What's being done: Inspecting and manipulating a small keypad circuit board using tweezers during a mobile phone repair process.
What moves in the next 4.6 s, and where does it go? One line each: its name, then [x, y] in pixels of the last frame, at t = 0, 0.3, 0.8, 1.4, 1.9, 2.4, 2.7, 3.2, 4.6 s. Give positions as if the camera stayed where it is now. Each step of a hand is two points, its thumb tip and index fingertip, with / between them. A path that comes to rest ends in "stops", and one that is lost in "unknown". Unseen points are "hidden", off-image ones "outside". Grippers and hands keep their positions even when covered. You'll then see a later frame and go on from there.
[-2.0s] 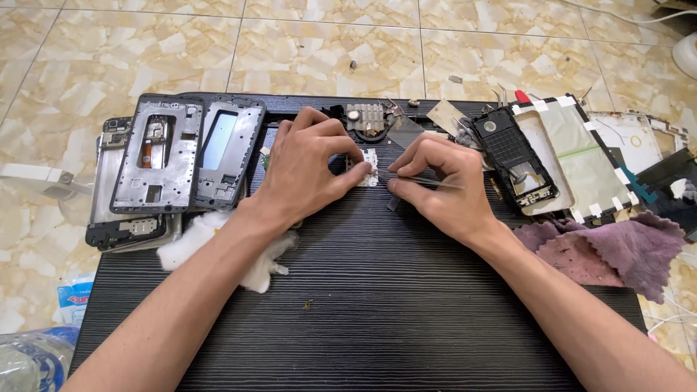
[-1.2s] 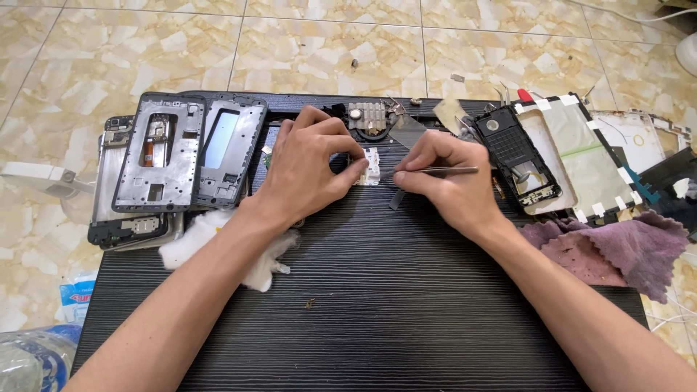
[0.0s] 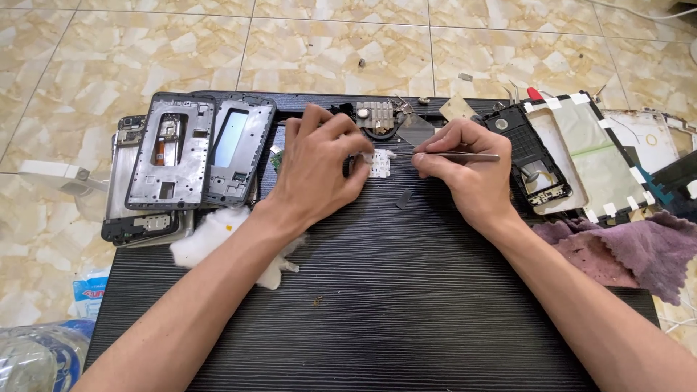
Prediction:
metal tweezers: [452, 156] [451, 158] [441, 166] [448, 159] [444, 157] [443, 154] [444, 147] [445, 148] [445, 159]
right hand: [416, 156]/[428, 152] [413, 162]/[426, 156] [407, 172]/[418, 166] [413, 161]/[422, 158] [408, 160]/[418, 155] [405, 155]/[416, 150] [415, 146]/[425, 143] [417, 144]/[426, 143] [409, 162]/[422, 159]

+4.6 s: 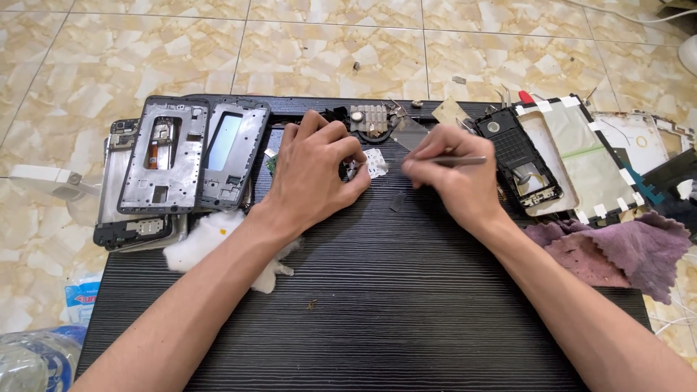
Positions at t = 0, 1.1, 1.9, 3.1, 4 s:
left hand: [363, 166]/[358, 166] [365, 166]/[355, 167] [365, 165]/[355, 168] [358, 170]/[357, 168] [336, 151]/[359, 166]
right hand: [405, 164]/[417, 161] [401, 162]/[411, 159] [393, 166]/[404, 161] [400, 180]/[413, 173] [398, 170]/[411, 163]

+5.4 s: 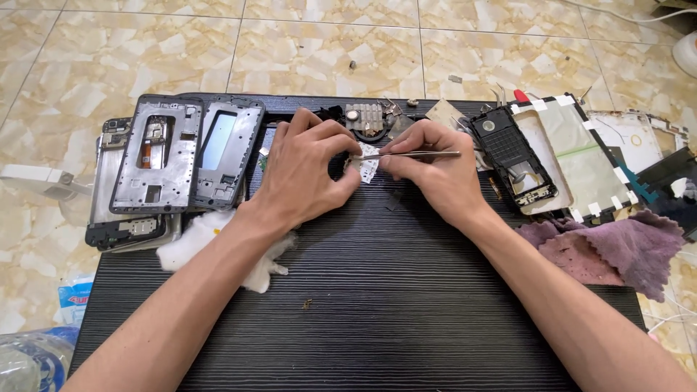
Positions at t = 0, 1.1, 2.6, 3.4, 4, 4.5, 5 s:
metal tweezers: [413, 155] [392, 160] [397, 156] [393, 156] [393, 156] [401, 157] [390, 157]
left hand: [351, 168]/[358, 162] [367, 174]/[354, 158] stops
right hand: [385, 162]/[395, 152] [365, 165]/[374, 155] [368, 163]/[377, 153] [365, 162]/[375, 153] [364, 162]/[375, 153] [372, 165]/[382, 155] [363, 164]/[374, 155]

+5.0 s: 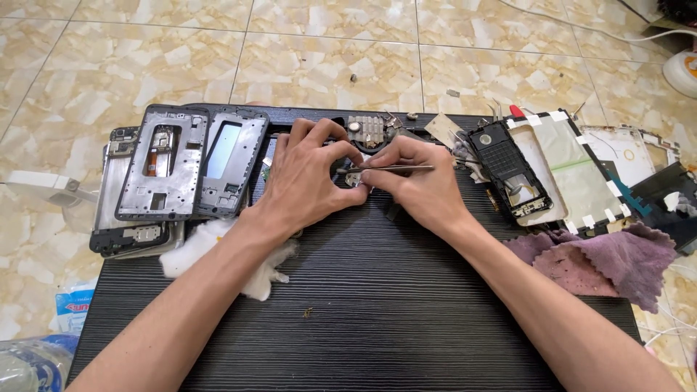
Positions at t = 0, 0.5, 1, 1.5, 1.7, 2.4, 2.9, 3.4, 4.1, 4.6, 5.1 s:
metal tweezers: [390, 168] [403, 163] [402, 175] [401, 175] [403, 175] [404, 173] [407, 169] [402, 164] [395, 165] [402, 162] [405, 162]
right hand: [363, 174]/[374, 165] [377, 168]/[385, 162] [372, 183]/[383, 175] [372, 182]/[381, 174] [375, 181]/[382, 173] [376, 177]/[386, 172] [380, 172]/[388, 167] [373, 169]/[383, 162] [366, 171]/[378, 164] [373, 167]/[383, 160] [378, 166]/[388, 159]

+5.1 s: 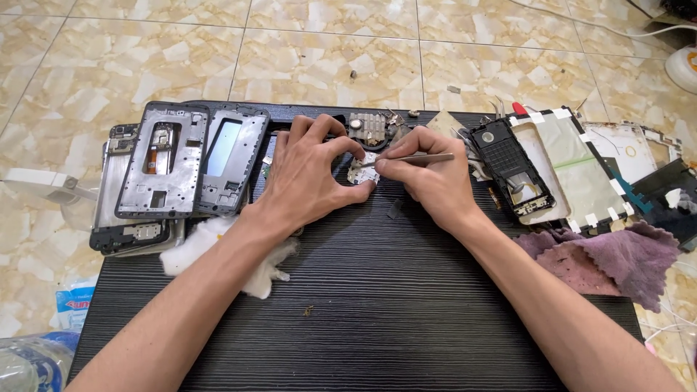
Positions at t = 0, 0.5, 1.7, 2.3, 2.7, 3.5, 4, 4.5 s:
left hand: [370, 186]/[356, 165] [372, 183]/[357, 163] [372, 185]/[357, 164] [368, 186]/[357, 164] [360, 171]/[356, 163] [369, 183]/[357, 167] stops
right hand: [380, 164]/[390, 157] [365, 169]/[375, 161] [377, 168]/[386, 159] [366, 167]/[379, 159] [374, 163]/[387, 156] [372, 168]/[381, 161] stops

